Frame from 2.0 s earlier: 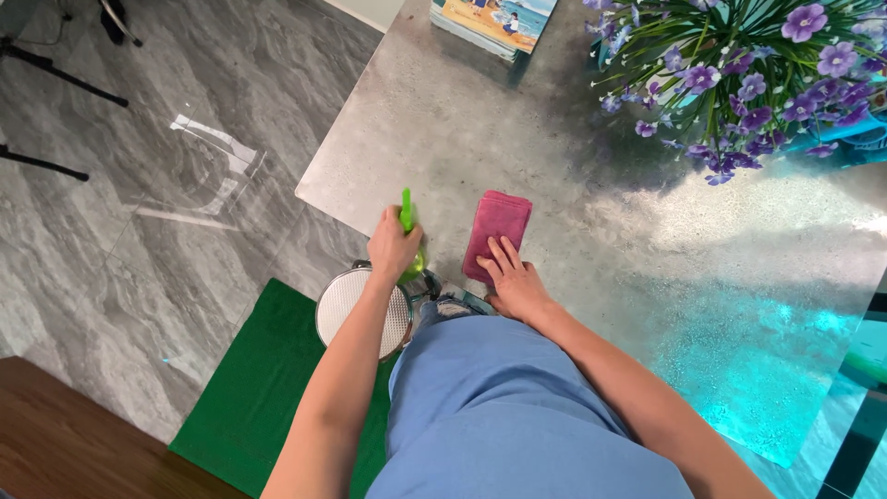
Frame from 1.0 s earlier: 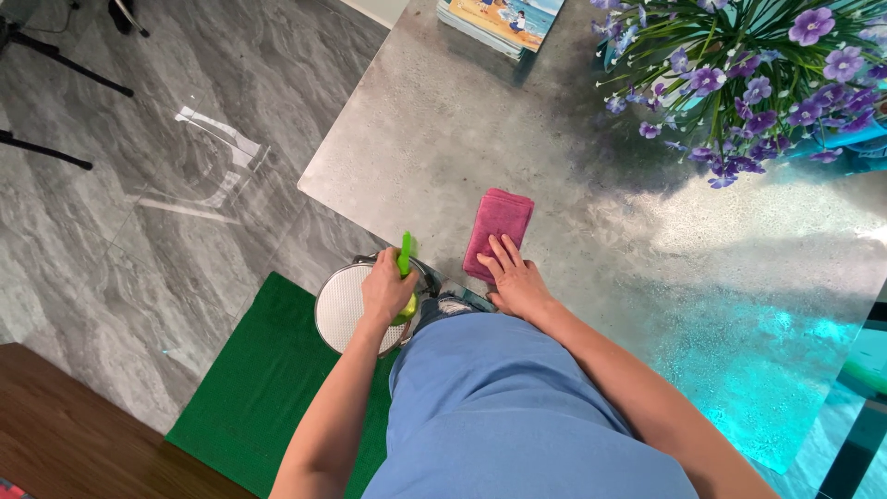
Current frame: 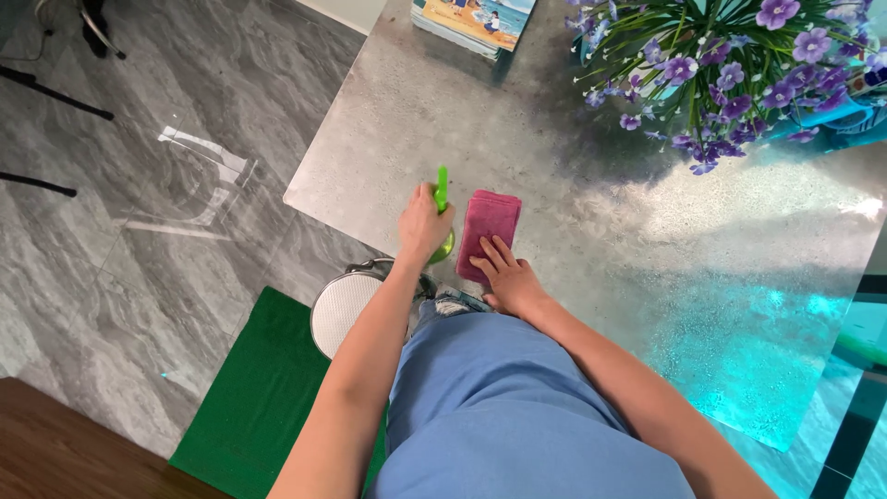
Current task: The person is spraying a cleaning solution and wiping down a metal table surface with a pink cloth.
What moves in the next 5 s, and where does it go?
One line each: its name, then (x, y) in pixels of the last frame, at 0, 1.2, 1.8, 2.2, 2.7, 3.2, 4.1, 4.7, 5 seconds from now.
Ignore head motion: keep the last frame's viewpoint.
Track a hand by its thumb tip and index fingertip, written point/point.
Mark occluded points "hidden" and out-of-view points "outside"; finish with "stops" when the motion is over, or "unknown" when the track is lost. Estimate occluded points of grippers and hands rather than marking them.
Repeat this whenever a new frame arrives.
green spray bottle: (441, 227) (540, 234) (537, 244) (493, 278) (502, 268) (507, 256) (525, 292) (542, 302) (546, 311)
pink folded cloth: (488, 236) (498, 229) (473, 232) (362, 260) (374, 230) (388, 206) (382, 200) (381, 194) (387, 192)
left hand: (449, 204)/(434, 189) (518, 212)/(511, 192) (480, 227)/(460, 221) (362, 250)/(319, 247) (378, 229)/(334, 207) (390, 202)/(354, 169) (425, 205)/(388, 169) (424, 205)/(391, 166) (427, 206)/(396, 163)
right hand: (488, 301)/(474, 258) (533, 204)/(531, 191) (523, 209)/(527, 203) (462, 256)/(471, 250) (479, 234)/(489, 238) (490, 221)/(499, 225) (500, 271)/(507, 271) (532, 266)/(539, 270) (536, 276)/(541, 278)

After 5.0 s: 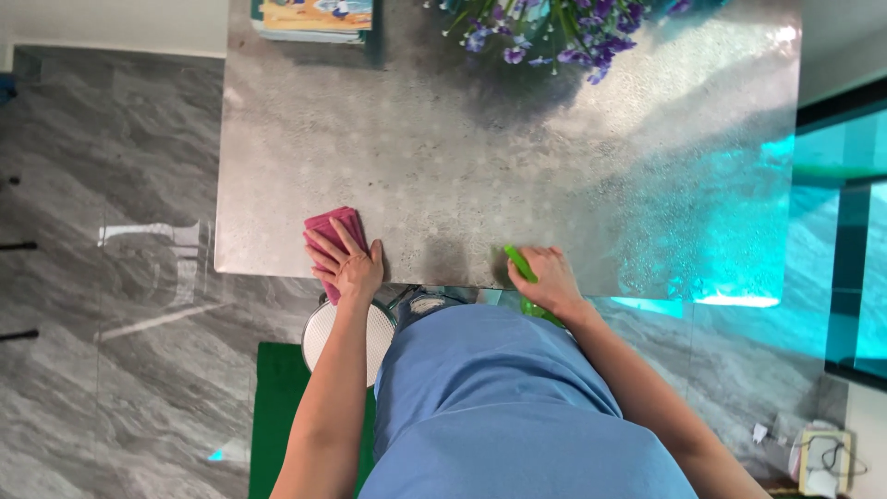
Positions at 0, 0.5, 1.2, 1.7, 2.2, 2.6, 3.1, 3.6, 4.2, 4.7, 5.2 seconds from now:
green spray bottle: (535, 294) (557, 309) (581, 304) (583, 313) (619, 321) (642, 331) (703, 338) (769, 316) (689, 221) (528, 231) (614, 226)
pink folded cloth: (337, 249) (342, 240) (414, 200) (467, 208) (466, 207) (471, 206) (467, 205) (480, 219) (625, 217) (555, 221) (626, 196)
left hand: (381, 242)/(330, 219) (375, 240)/(336, 213) (428, 216)/(414, 175) (482, 225)/(485, 177) (482, 224)/(486, 175) (484, 222)/(490, 174) (483, 220)/(485, 171) (498, 226)/(492, 184) (696, 252)/(669, 173) (531, 223)/(525, 209) (616, 212)/(621, 205)
right hand: (510, 266)/(516, 264) (536, 282)/(546, 283) (568, 271)/(578, 272) (573, 281)/(582, 285) (607, 290)/(618, 290) (633, 296)/(642, 301) (704, 300)/(711, 302) (773, 282)/(782, 272) (691, 204)/(700, 200) (574, 221)/(568, 221) (643, 179)/(635, 175)

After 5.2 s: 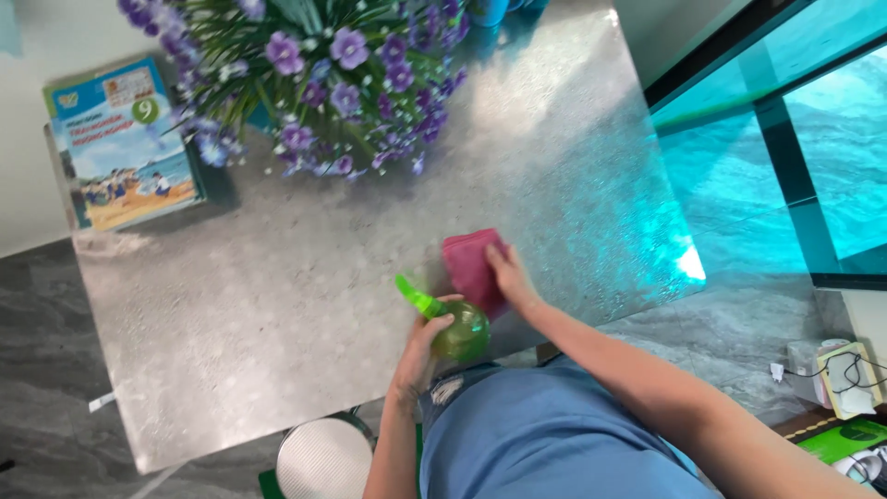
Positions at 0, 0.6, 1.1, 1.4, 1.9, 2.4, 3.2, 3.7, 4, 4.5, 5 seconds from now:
green spray bottle: (453, 327) (554, 251) (566, 239) (565, 241) (562, 242) (536, 259) (542, 253) (551, 212) (536, 142) (545, 8) outside
pink folded cloth: (475, 270) (608, 93) (586, 57) outside outside (502, 57) (535, 45) outside outside (603, 14) (607, 35)
left hand: (446, 317)/(457, 299) (594, 223)/(570, 206) (606, 206)/(575, 188) (601, 204)/(570, 186) (594, 208)/(562, 189) (562, 227)/(533, 213) (573, 220)/(541, 201) (584, 172)/(554, 156) (578, 95)/(532, 82) outside outside
right hand: (486, 248)/(483, 240) (600, 81)/(616, 52) (562, 82)/(572, 43) (548, 28)/outside (544, 30)/outside (479, 80)/(482, 36) (522, 80)/(519, 35) (542, 13)/outside outside (576, 58)/(587, 10) (582, 76)/(592, 27)

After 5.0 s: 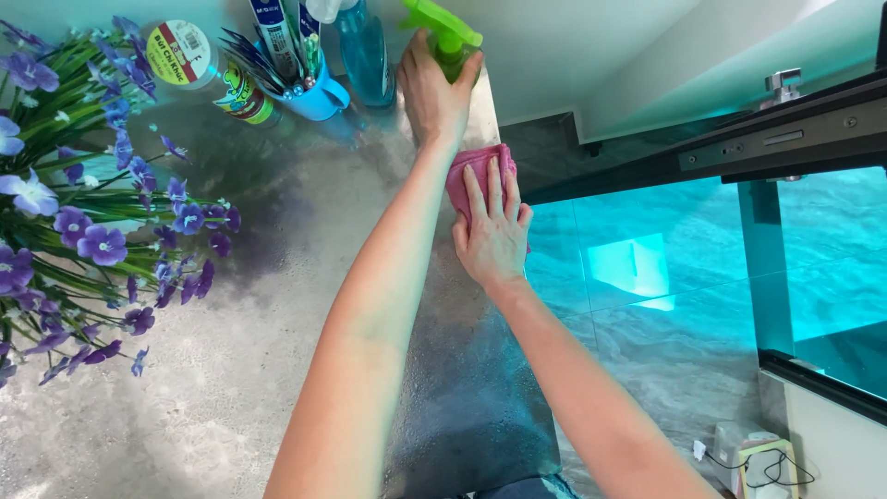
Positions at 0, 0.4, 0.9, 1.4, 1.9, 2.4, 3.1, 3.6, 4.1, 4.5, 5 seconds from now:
green spray bottle: (449, 49) (447, 90) (447, 90) (447, 90) (447, 90) (447, 90) hidden hidden hidden hidden hidden
pink folded cloth: (484, 187) (468, 180) (350, 202) (268, 246) (425, 232) (516, 238) (363, 309) (380, 326) (526, 303) (537, 317) (410, 368)
left hand: (478, 56)/(423, 27) (445, 223)/(406, 195) (326, 440)/(306, 414) (279, 470)/(265, 441) (368, 453)/(357, 420) (380, 454)/(373, 422) (327, 494)/(318, 464) (356, 481)/(349, 450) (410, 474)/(402, 442) (384, 469)/(375, 439) (346, 474)/(329, 451)
right hand: (462, 219)/(472, 167) (444, 205)/(458, 156) (328, 225)/(327, 173) (258, 278)/(236, 231) (414, 267)/(409, 216) (487, 252)/(506, 211) (344, 334)/(344, 287) (373, 359)/(361, 318) (505, 323)/(520, 283) (507, 326)/(533, 294) (392, 388)/(397, 347)

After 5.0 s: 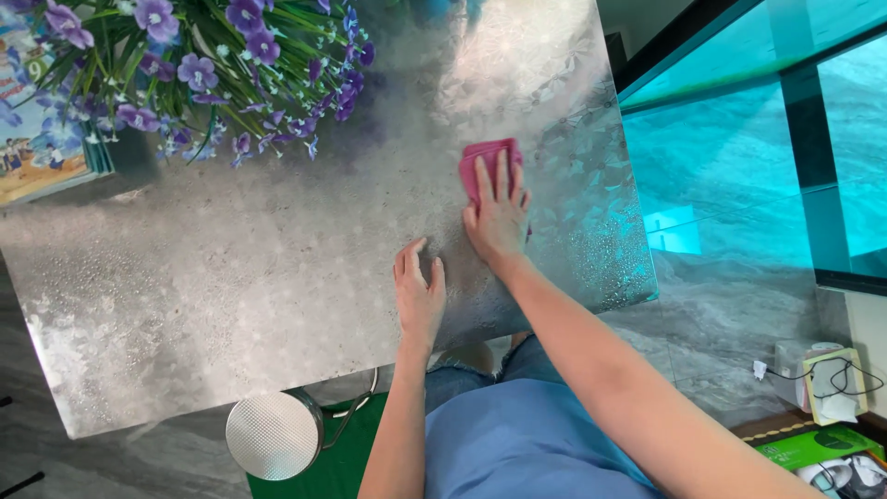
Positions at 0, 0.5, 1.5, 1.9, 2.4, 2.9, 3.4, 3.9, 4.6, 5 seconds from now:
pink folded cloth: (492, 182) (481, 214) (606, 290) (603, 220) (603, 181) (591, 300) (561, 254) (518, 166) (538, 273) (535, 320)
left hand: (437, 262)/(423, 241) (436, 275)/(419, 254) (521, 306)/(508, 282) (527, 317)/(511, 294) (514, 325)/(495, 301) (525, 320)/(509, 295) (504, 325)/(486, 302) (478, 337)/(458, 315) stops
right hand: (473, 206)/(483, 157) (474, 247)/(466, 203) (593, 313)/(599, 275) (586, 244)/(590, 203) (584, 204)/(589, 161) (577, 323)/(579, 287) (550, 282)/(545, 241) (509, 195)/(501, 151) (529, 300)/(524, 259) (527, 345)/(522, 310)

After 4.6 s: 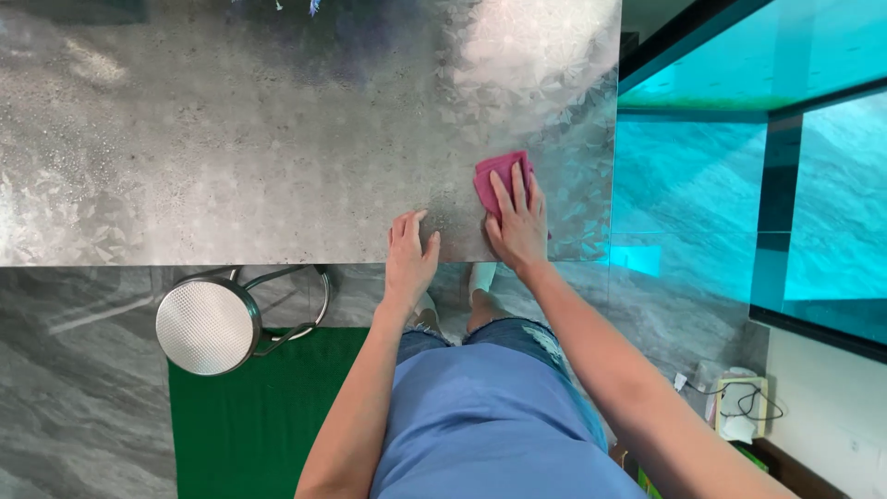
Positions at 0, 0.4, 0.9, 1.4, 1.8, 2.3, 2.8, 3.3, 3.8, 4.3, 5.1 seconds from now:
pink folded cloth: (506, 190) (492, 235) (489, 170) (464, 95) (534, 58) (577, 50) (424, 23) (401, 31) (541, 55) (596, 77) (453, 85)
left hand: (436, 238)/(423, 211) (435, 239)/(424, 212) (432, 236)/(421, 209) (433, 218)/(420, 191) (436, 201)/(423, 175) (420, 180)/(407, 155) (365, 182)/(349, 158) (367, 188)/(354, 162) (425, 201)/(416, 174) (439, 199)/(428, 171) (345, 216)/(334, 189)
right hand: (491, 218)/(495, 172) (479, 261)/(482, 221) (471, 197)/(474, 150) (449, 122)/(450, 68) (513, 83)/(524, 28) (545, 60)/(573, 12) (403, 44)/outside (391, 69)/(386, 11) (516, 81)/(533, 27) (568, 89)/(600, 43) (426, 102)/(445, 52)

